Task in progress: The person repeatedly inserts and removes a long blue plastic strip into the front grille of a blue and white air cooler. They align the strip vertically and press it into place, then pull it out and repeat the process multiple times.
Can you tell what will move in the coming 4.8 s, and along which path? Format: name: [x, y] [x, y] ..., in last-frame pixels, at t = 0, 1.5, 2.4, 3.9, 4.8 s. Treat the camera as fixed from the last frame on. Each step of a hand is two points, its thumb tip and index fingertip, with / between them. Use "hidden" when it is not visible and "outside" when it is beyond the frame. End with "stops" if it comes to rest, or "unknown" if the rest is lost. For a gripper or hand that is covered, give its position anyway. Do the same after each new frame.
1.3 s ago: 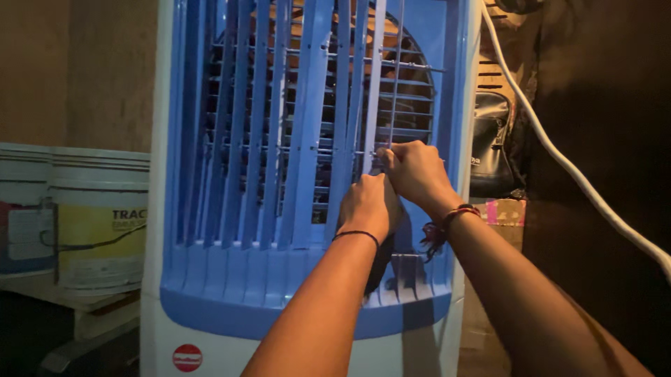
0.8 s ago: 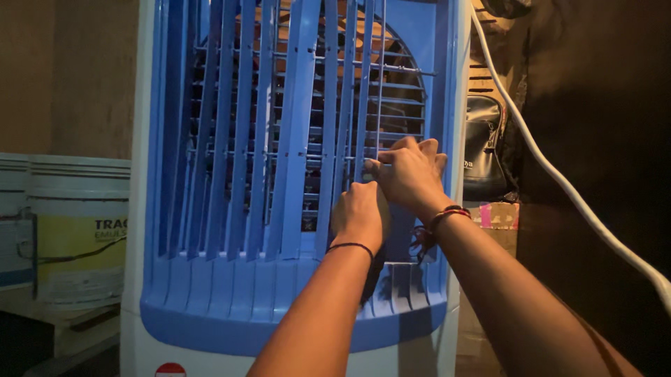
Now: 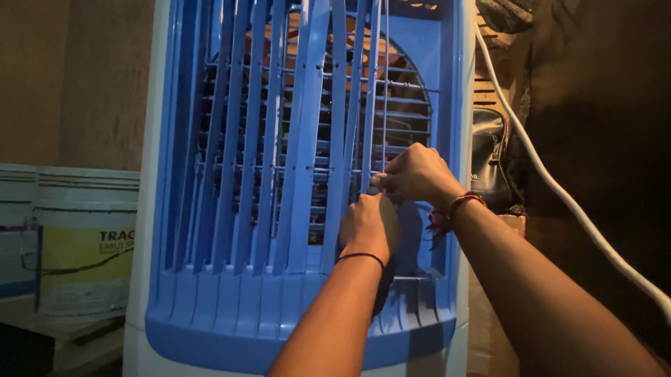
dark cloth: [384, 285] [377, 286] [380, 282] [337, 264] [342, 261]
left hand: [387, 204]/[387, 209] [382, 222]/[379, 215] [379, 218]/[382, 212] [377, 207]/[379, 214] [383, 202]/[384, 212]
right hand: [373, 177]/[387, 187] [373, 188]/[394, 193] [373, 185]/[388, 193] [371, 188]/[390, 190] [370, 191]/[391, 185]

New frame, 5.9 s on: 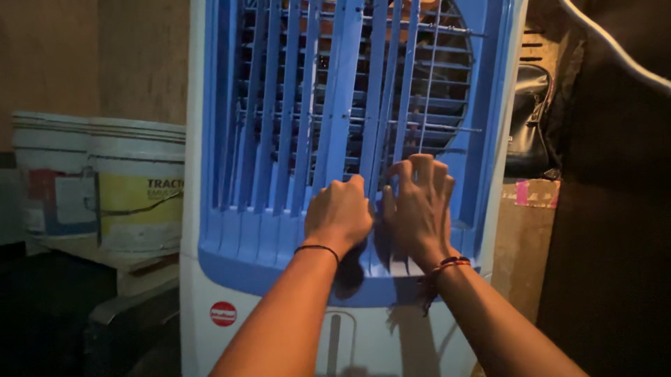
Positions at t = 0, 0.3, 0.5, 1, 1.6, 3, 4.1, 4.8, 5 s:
long blue plastic strip: hidden hidden hidden outside outside outside [326, 347] [340, 292] [333, 271]
dark cloth: [351, 267] [334, 281] [317, 292] [285, 332] [277, 367] hidden hidden [271, 338] [290, 322]
left hand: [366, 202]/[357, 194] [341, 211]/[343, 205] [328, 230]/[331, 223] [298, 280]/[301, 276] [291, 328]/[290, 320] outside [286, 341]/[286, 336] [300, 270]/[282, 242] [313, 242]/[284, 223]
right hand: [385, 192]/[392, 172] [358, 217]/[359, 205] [342, 237]/[347, 229] [313, 278]/[319, 274] [308, 337]/[306, 325] outside [313, 339]/[314, 342] [325, 272]/[329, 274] [326, 246]/[329, 250]

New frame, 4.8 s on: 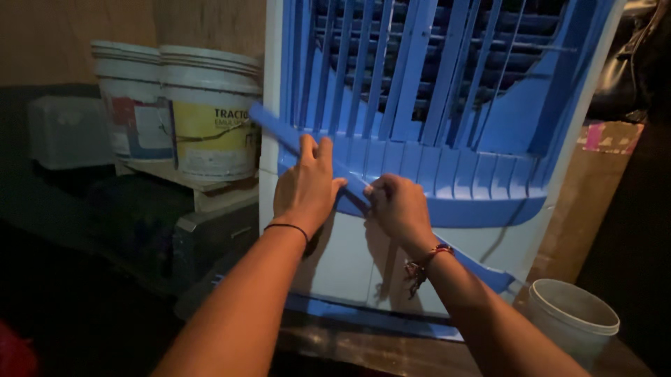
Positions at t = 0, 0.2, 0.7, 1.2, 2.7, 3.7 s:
long blue plastic strip: [383, 199] [377, 175] [403, 141] [387, 106] outside outside
dark cloth: [312, 243] [331, 229] [292, 196] hidden [412, 151] [447, 132]
left hand: [343, 182]/[325, 152] [357, 152]/[326, 130] [351, 142]/[360, 110] [371, 123]/[369, 127] [450, 29]/[425, 52] [479, 33]/[474, 27]
right hand: [369, 185]/[373, 188] [371, 157]/[373, 163] [387, 126]/[386, 122] [394, 110]/[407, 89] [433, 94]/[433, 100] [478, 43]/[477, 36]

